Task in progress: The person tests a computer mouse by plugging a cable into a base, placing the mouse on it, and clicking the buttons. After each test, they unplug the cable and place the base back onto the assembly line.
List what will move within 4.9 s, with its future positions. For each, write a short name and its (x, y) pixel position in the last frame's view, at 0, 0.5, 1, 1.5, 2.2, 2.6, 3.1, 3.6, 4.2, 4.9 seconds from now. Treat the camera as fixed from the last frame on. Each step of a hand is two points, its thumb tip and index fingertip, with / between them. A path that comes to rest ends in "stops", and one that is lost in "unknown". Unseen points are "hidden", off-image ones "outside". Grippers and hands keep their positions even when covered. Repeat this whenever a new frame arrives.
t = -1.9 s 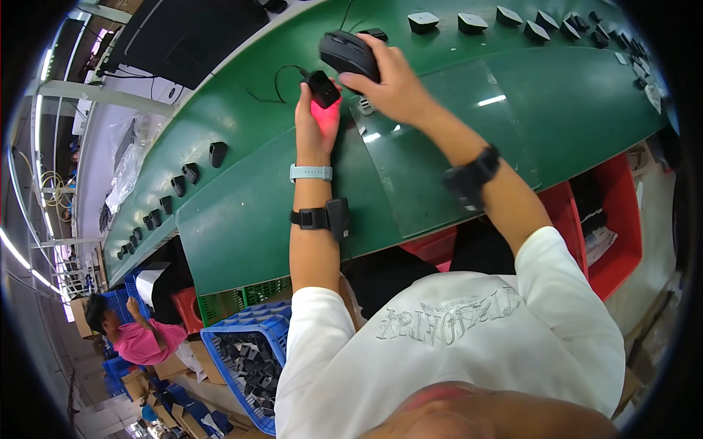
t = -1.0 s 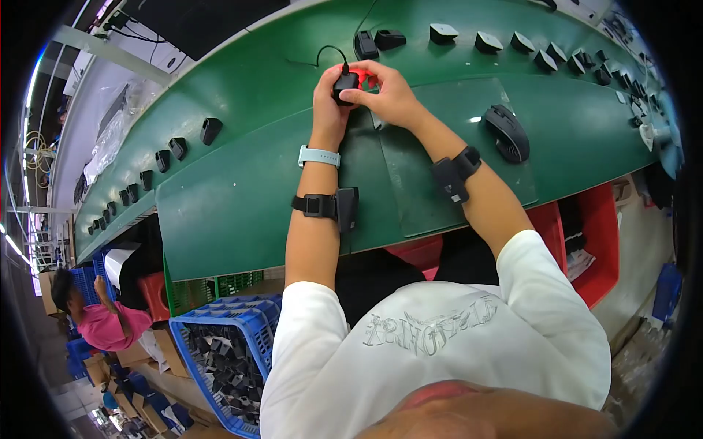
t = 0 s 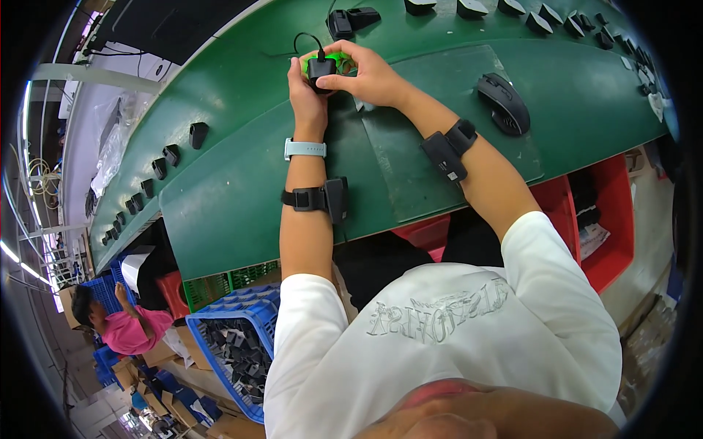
black charging base: (322, 72) (328, 75) (308, 49) (220, 130) (220, 130) (209, 134) (197, 135) (191, 135) stops
black charging base: (339, 24) (339, 24) hidden hidden (315, 64) (345, 58) (341, 58) (322, 59) (341, 71) (340, 73)
thin black cable: (299, 35) (318, 32) (291, 34) (278, 43) (294, 34) (228, 86) (228, 86) outside (338, 23) (335, 32)
left hand: (290, 61)/(320, 52) (309, 56)/(325, 68) (294, 60)/(306, 53) (319, 66)/(318, 58) (343, 63)/(329, 45) (368, 68)/(346, 39) (361, 66)/(340, 41) (343, 62)/(333, 44) (337, 88)/(345, 65) (334, 86)/(337, 67)
right hand: (320, 85)/(322, 57) (333, 44)/(334, 44) (309, 43)/(312, 42) (303, 36)/(306, 28) (314, 53)/(320, 52) (212, 141)/(217, 133) (191, 134)/(195, 129) outside/(288, 2) (352, 55)/(350, 49) (344, 63)/(349, 57)

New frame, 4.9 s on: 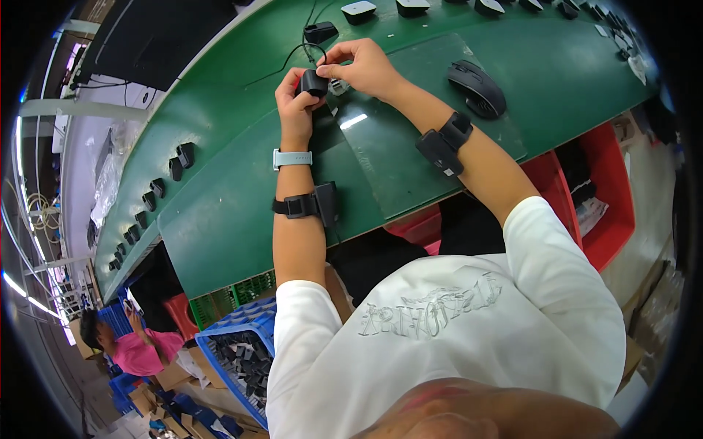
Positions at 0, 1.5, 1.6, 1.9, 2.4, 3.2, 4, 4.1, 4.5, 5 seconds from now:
black computer mouse: (477, 89) (302, 61) (303, 63) (305, 65) (303, 71) (303, 73) (302, 65) (309, 59) (327, 58) (319, 64)
black charging base: (314, 83) (291, 88) (292, 89) (292, 88) (289, 92) (290, 94) (287, 81) (289, 78) (293, 75) (298, 71)
thin black cable: (308, 45) (254, 68) (255, 68) (257, 70) (252, 75) (250, 78) (250, 82) (250, 82) (246, 81) (260, 85)
left hand: (312, 96)/(313, 78) (280, 76)/(281, 58) (279, 76)/(281, 58) (279, 76)/(283, 59) (271, 78)/(286, 64) (270, 80)/(286, 65) (269, 77)/(288, 60) (267, 77)/(285, 60) (273, 73)/(282, 58) (298, 68)/(286, 55)
right hand: (318, 74)/(323, 67) (310, 87)/(314, 43) (310, 88)/(315, 44) (311, 90)/(314, 44) (311, 95)/(308, 49) (314, 94)/(303, 52) (312, 90)/(309, 44) (315, 84)/(313, 41) (331, 75)/(317, 34) (321, 86)/(310, 40)

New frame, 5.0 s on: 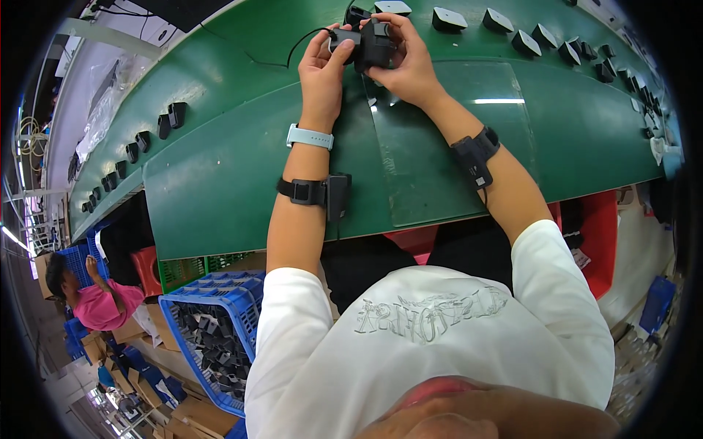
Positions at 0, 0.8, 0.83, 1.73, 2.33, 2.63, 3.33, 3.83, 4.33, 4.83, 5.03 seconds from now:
black computer mouse: (378, 45) (355, 39) (355, 39) (371, 27) (511, 112) stops
black charging base: (345, 45) (336, 63) (335, 63) (342, 55) (334, 57) (337, 60) (336, 64) (335, 63) (344, 57) stops
thin black cable: (295, 47) (292, 37) (291, 37) (301, 31) (288, 28) (303, 24) (308, 24) (308, 24) (328, 10) stops
left hand: (347, 41)/(337, 23) (322, 44)/(343, 35) (322, 44)/(343, 35) (327, 39)/(353, 29) (314, 41)/(334, 35) (320, 43)/(329, 33) (326, 46)/(342, 38) (323, 44)/(341, 37) (320, 43)/(347, 32) (327, 44)/(349, 32) (328, 43)/(351, 30)
right hand: (365, 68)/(372, 17) (349, 69)/(368, 13) (349, 70)/(368, 13) (361, 58)/(386, 7) (468, 93)/(488, 50) (331, 76)/(336, 43) (338, 78)/(338, 50) (335, 78)/(337, 48) (345, 58)/(345, 42) (349, 55)/(349, 45) (350, 51)/(348, 42)

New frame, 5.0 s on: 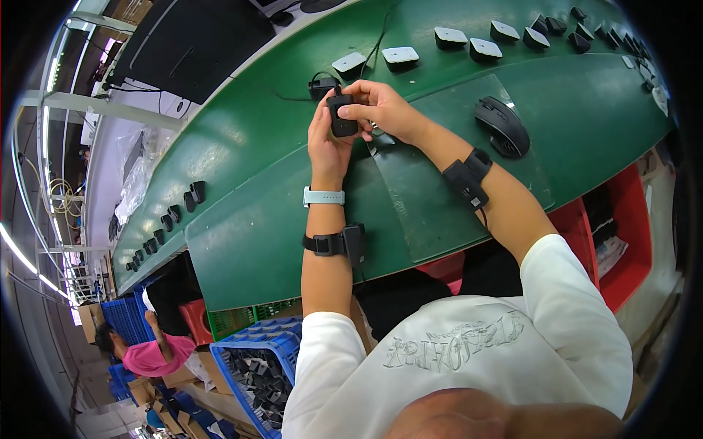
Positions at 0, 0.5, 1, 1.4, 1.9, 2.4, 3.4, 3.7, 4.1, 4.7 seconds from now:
black charging base: (343, 115) (342, 117) (346, 114) (350, 117) (325, 114) (231, 168) (218, 176) stops
black charging base: (323, 88) (323, 88) (323, 88) (323, 88) (323, 88) (323, 88) (283, 122) (324, 122) (348, 132) (344, 132)
thin black cable: (316, 75) (320, 79) (328, 69) (340, 58) (344, 90) (222, 151) (271, 98) (335, 72) (335, 70) (335, 78)
left hand: (321, 107)/(339, 88) (320, 107)/(339, 93) (329, 106)/(345, 95) (336, 103)/(345, 110) (312, 101)/(333, 100) (356, 83)/(361, 87) (293, 113)/(307, 100) (320, 97)/(349, 97) (330, 105)/(355, 114) (328, 105)/(350, 109)
right hand: (340, 111)/(339, 101) (342, 97)/(343, 103) (348, 88)/(350, 101) (355, 87)/(357, 88) (343, 120)/(344, 116) (232, 156)/(238, 154) (298, 111)/(302, 106) (359, 94)/(356, 91) (356, 95)/(353, 95) (353, 107)/(355, 103)

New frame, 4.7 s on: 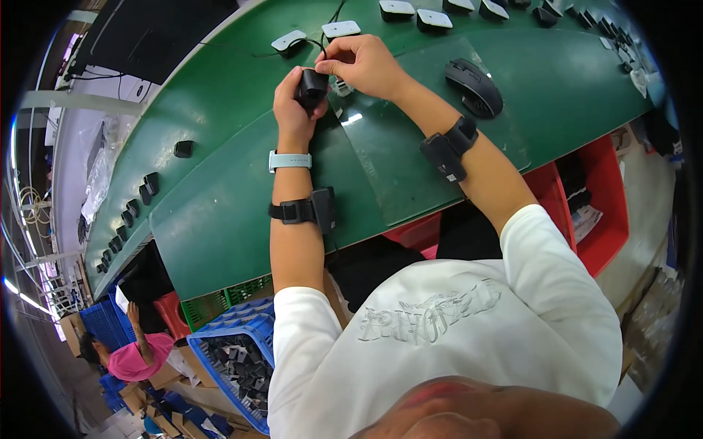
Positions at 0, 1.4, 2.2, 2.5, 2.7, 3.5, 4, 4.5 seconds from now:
black computer mouse: (475, 88) (318, 61) (318, 59) (320, 56) (318, 57) (466, 82) stops
black charging base: (312, 88) (303, 81) (307, 86) (310, 86) (310, 86) (298, 84) (298, 85) (305, 87)
thin black cable: (302, 41) (257, 72) (262, 72) (264, 73) (262, 74) (268, 47) (276, 46) (286, 49)
left hand: (294, 68)/(316, 73) (298, 68)/(305, 52) (291, 74)/(303, 57) (292, 72)/(309, 58) (291, 74)/(308, 60) (279, 70)/(302, 66) (287, 73)/(299, 66) (288, 75)/(301, 70)
right hand: (320, 69)/(322, 66) (326, 84)/(327, 34) (322, 87)/(327, 40) (321, 86)/(326, 39) (319, 87)/(326, 39) (422, 79)/(429, 36) (311, 100)/(305, 63) (316, 104)/(312, 72)

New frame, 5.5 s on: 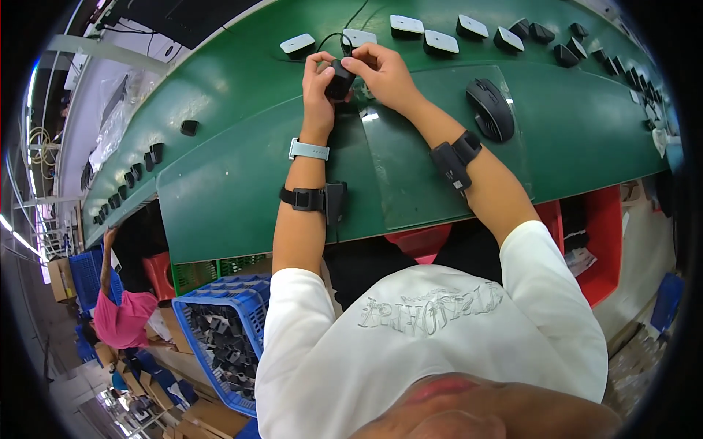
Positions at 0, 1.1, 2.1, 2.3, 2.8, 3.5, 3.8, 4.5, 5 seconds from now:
black computer mouse: (490, 110) (490, 110) (490, 110) (490, 110) (490, 110) (454, 75) (354, 49) stops
black charging base: (339, 80) hidden (211, 114) stops
black charging base: (298, 46) (298, 46) (325, 69) (325, 69) (333, 66) (327, 65) (334, 62) (329, 65) (326, 71)
thin black cable: (333, 34) (345, 37) (359, 31) (358, 32) (356, 27) (297, 35) (294, 44) (292, 46) (298, 54)
left hand: (331, 70)/(337, 61) (238, 80)/(214, 79) (339, 76)/(315, 56) (341, 79)/(315, 59) (351, 74)/(331, 52) (305, 55)/(327, 50) (313, 54)/(327, 41) (327, 59)/(328, 42) (333, 67)/(330, 47)
right hand: (346, 65)/(350, 66) (355, 56)/(355, 59) (354, 55)/(353, 56) (353, 59)/(353, 59) (356, 57)/(357, 56) (451, 74)/(464, 47) (353, 57)/(365, 26) (350, 62)/(363, 31) (344, 75)/(364, 35)

